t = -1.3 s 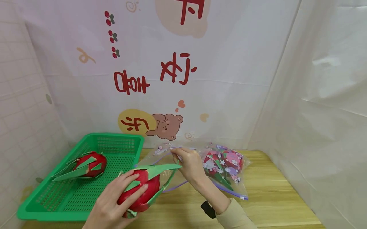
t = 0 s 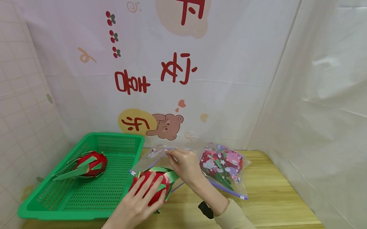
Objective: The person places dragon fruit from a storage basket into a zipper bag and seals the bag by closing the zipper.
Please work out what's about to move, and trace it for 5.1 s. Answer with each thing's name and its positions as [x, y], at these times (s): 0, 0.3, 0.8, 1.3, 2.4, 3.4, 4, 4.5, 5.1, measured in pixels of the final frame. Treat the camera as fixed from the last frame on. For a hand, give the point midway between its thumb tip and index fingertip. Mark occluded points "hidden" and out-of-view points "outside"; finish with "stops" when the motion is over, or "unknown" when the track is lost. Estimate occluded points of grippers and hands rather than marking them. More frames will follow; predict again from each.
red dragon fruit with green leaves: [151, 187] [152, 184] [153, 184] [151, 181] [155, 182] [158, 183] [154, 181] [156, 186] [160, 188]
clear printed bag with purple zipper: [161, 162] [161, 160] [160, 159] [163, 158] [171, 159] [175, 158] [171, 161] [171, 163] [173, 164]
left hand: [159, 195] [159, 190] [164, 190] [159, 185] [169, 189] [169, 191] [163, 187] [168, 196] [167, 194]
right hand: [166, 156] [167, 157] [164, 159] [163, 163] [163, 163] [166, 161] [164, 173] [170, 172] [167, 173]

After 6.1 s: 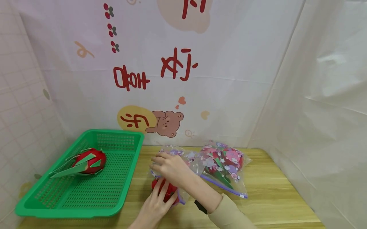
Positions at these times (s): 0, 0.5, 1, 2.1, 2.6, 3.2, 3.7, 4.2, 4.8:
red dragon fruit with green leaves: [165, 191] [161, 191] [161, 190] [164, 192] [162, 193] [163, 191] [156, 188] [155, 186] [156, 176]
clear printed bag with purple zipper: [179, 166] [176, 166] [176, 168] [175, 169] [172, 166] [169, 166] [161, 170] stops
left hand: [174, 197] [168, 195] [168, 196] [173, 202] [169, 197] [167, 198] [164, 195] [165, 196] [162, 196]
right hand: [155, 168] [158, 170] [157, 167] [157, 164] [151, 170] [163, 172] [161, 176] [159, 179] [163, 182]

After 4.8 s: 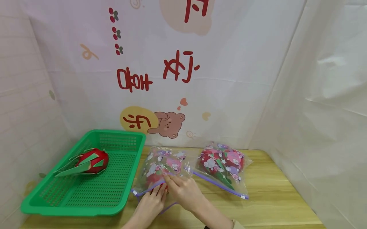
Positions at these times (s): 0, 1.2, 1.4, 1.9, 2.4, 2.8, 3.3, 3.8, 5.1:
red dragon fruit with green leaves: [158, 176] [157, 167] [157, 165] [157, 163] [159, 162] [158, 159] stops
clear printed bag with purple zipper: [162, 170] [163, 171] [163, 170] [163, 170] [160, 167] [159, 165] [161, 164] [160, 163] [165, 167]
left hand: [163, 196] [159, 187] [162, 189] [162, 186] [164, 184] [163, 179] [167, 179] [167, 179] unknown
right hand: [165, 181] [168, 179] [169, 174] [168, 170] [168, 152] [170, 150] [172, 146] [172, 147] [175, 150]

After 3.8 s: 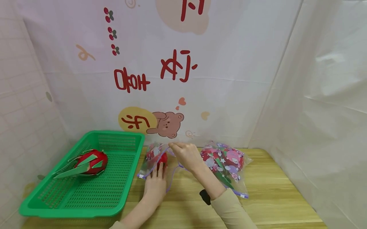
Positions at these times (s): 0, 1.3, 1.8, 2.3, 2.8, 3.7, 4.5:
red dragon fruit with green leaves: [91, 162] hidden [93, 164] [96, 164] [103, 152] [135, 172] [167, 181]
right hand: [171, 147] [173, 150] [175, 157] stops

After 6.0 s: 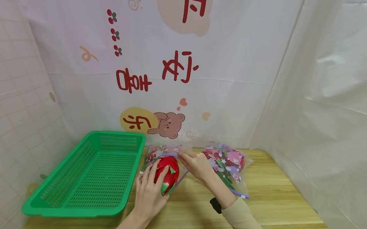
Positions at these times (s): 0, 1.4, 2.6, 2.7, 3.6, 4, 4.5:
red dragon fruit with green leaves: [166, 174] [171, 172] [174, 173] [174, 173] [174, 166] [174, 162] [173, 163]
clear printed bag with purple zipper: [163, 156] [161, 160] stops
left hand: [169, 182] [175, 175] [173, 185] [173, 184] [179, 171] [180, 170] [178, 167]

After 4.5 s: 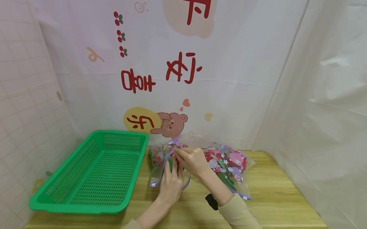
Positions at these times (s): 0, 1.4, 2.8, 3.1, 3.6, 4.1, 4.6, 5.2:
red dragon fruit with green leaves: [176, 162] [175, 162] [182, 161] stops
left hand: [180, 167] [180, 168] [188, 178] [186, 176] [186, 179] [186, 175] [184, 172] [178, 183]
right hand: [175, 153] [181, 154] [188, 152] [188, 156] [188, 155] [185, 158] [185, 159] [188, 162]

